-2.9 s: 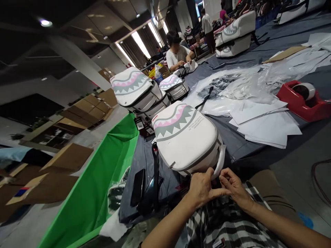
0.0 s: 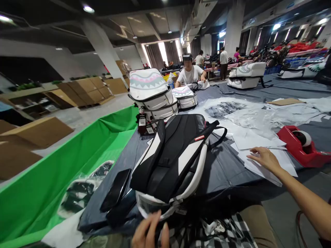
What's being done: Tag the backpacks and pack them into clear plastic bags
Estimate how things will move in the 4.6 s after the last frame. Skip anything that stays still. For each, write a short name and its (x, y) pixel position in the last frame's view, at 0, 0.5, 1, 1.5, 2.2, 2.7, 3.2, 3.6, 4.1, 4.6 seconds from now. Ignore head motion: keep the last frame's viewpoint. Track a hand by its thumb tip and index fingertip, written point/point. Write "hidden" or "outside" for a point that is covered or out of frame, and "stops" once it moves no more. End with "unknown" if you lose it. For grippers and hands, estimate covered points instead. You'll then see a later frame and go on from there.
white and black shark-mouth backpack: (171, 158) (171, 158) (171, 158) (176, 148) (167, 152) (167, 153) (166, 154) (163, 157) (170, 153) (175, 151)
white wrapping paper sheet: (266, 165) (263, 165) (250, 223) (236, 214) (204, 203) (199, 208) (204, 207) (184, 204) (182, 201) (187, 209)
left hand: (164, 214)/(155, 204) (195, 203)/(198, 191) (228, 202)/(226, 202) (189, 194)/(187, 192) (205, 212)/(201, 200) (186, 204)/(179, 195) (184, 201)/(183, 198) (181, 198)/(182, 196) (180, 203)/(181, 200) (185, 200)/(180, 199)
right hand: (245, 153)/(249, 154) (249, 153)/(252, 154) (227, 204)/(226, 191) (218, 190)/(218, 190) (183, 188)/(195, 194) (183, 193)/(183, 188) (190, 189)/(190, 189) (175, 198)/(181, 202) (188, 215)/(180, 206) (187, 201)/(186, 193)

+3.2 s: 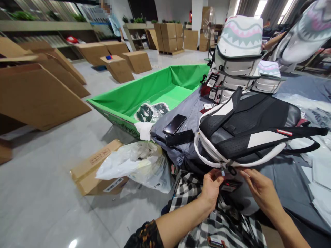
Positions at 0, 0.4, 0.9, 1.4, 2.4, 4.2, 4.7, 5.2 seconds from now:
white and black shark-mouth backpack: (247, 127) (247, 128) (254, 129) (258, 131) (259, 129) hidden hidden hidden
white wrapping paper sheet: (242, 195) (225, 176) (223, 173) (226, 182) (222, 177) hidden hidden hidden
right hand: (241, 172)/(235, 170) (230, 169)/(228, 175) (227, 188)/(221, 175) (233, 178)/(234, 172) (230, 172)/(226, 176) outside outside (326, 212)/(310, 221)

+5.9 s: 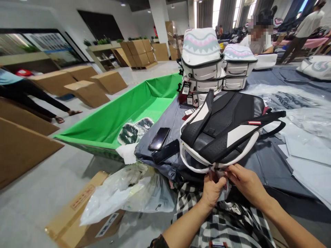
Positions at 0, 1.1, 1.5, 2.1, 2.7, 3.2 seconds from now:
white and black shark-mouth backpack: (223, 128) (222, 128) (223, 127) (228, 128) (222, 129) (224, 119)
white wrapping paper sheet: (223, 187) (222, 188) (220, 191) (221, 187) (219, 191) (214, 177)
left hand: (228, 176)/(224, 169) (221, 172)/(222, 168) (223, 171)/(222, 167) (223, 169)/(221, 169) (197, 168)/(201, 162) (192, 150)/(194, 149)
right hand: (228, 171)/(227, 175) (228, 172)/(226, 176) (225, 173)/(220, 171) (221, 169)/(232, 185) (235, 175)/(228, 172) (229, 173)/(224, 169)

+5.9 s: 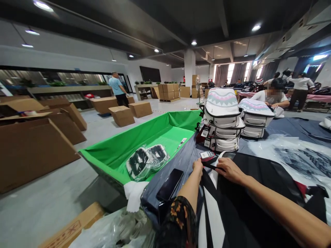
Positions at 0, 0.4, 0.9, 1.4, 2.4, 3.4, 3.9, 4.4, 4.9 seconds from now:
white and black shark-mouth backpack: (248, 203) (249, 205) (262, 211) (254, 203) (275, 214) (257, 206) (251, 208) (254, 234) (250, 216)
left hand: (206, 155)/(204, 158) (217, 142)/(214, 143) (244, 157)/(240, 159) (288, 188)/(300, 185) (329, 176)/outside outside (238, 169)/(239, 158) (236, 171)/(235, 172) (263, 188)/(250, 173)
right hand: (216, 169)/(218, 173) (218, 148)/(217, 147) outside/(263, 241) (308, 169)/(311, 178) outside (253, 157)/(255, 156) (259, 172)/(259, 163) (255, 179)/(253, 177) (255, 171)/(252, 167)

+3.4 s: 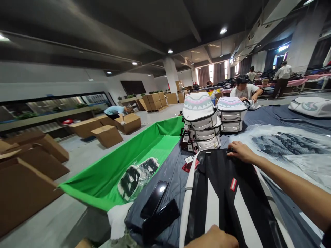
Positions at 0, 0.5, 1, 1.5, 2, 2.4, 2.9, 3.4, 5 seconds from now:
white and black shark-mouth backpack: (228, 200) (229, 201) (237, 225) (233, 209) (227, 197) (237, 217) (230, 204) (232, 211) (232, 195)
left hand: outside (216, 167)/(216, 155) (218, 169)/(217, 169) (240, 179)/(230, 167) (236, 179)/(232, 167) (224, 167)/(225, 161) (236, 234)/(234, 227) (225, 212)/(233, 199) (239, 199)/(236, 179)
right hand: (225, 152)/(229, 150) (233, 165)/(233, 157) (235, 172)/(234, 170) (234, 164)/(232, 160) (238, 161)/(240, 157) (230, 199)/(226, 186) (230, 191)/(226, 181) outside (275, 144)/(276, 149)

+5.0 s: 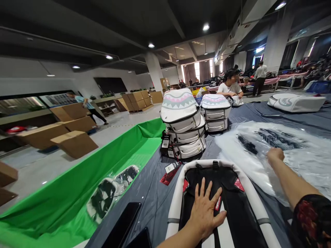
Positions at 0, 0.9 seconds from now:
white and black shark-mouth backpack: (217, 210) outside
clear plastic bag: (269, 148) (260, 238)
left hand: (226, 214)/(221, 188) (223, 238)/(225, 239)
right hand: (259, 142)/(260, 148) outside

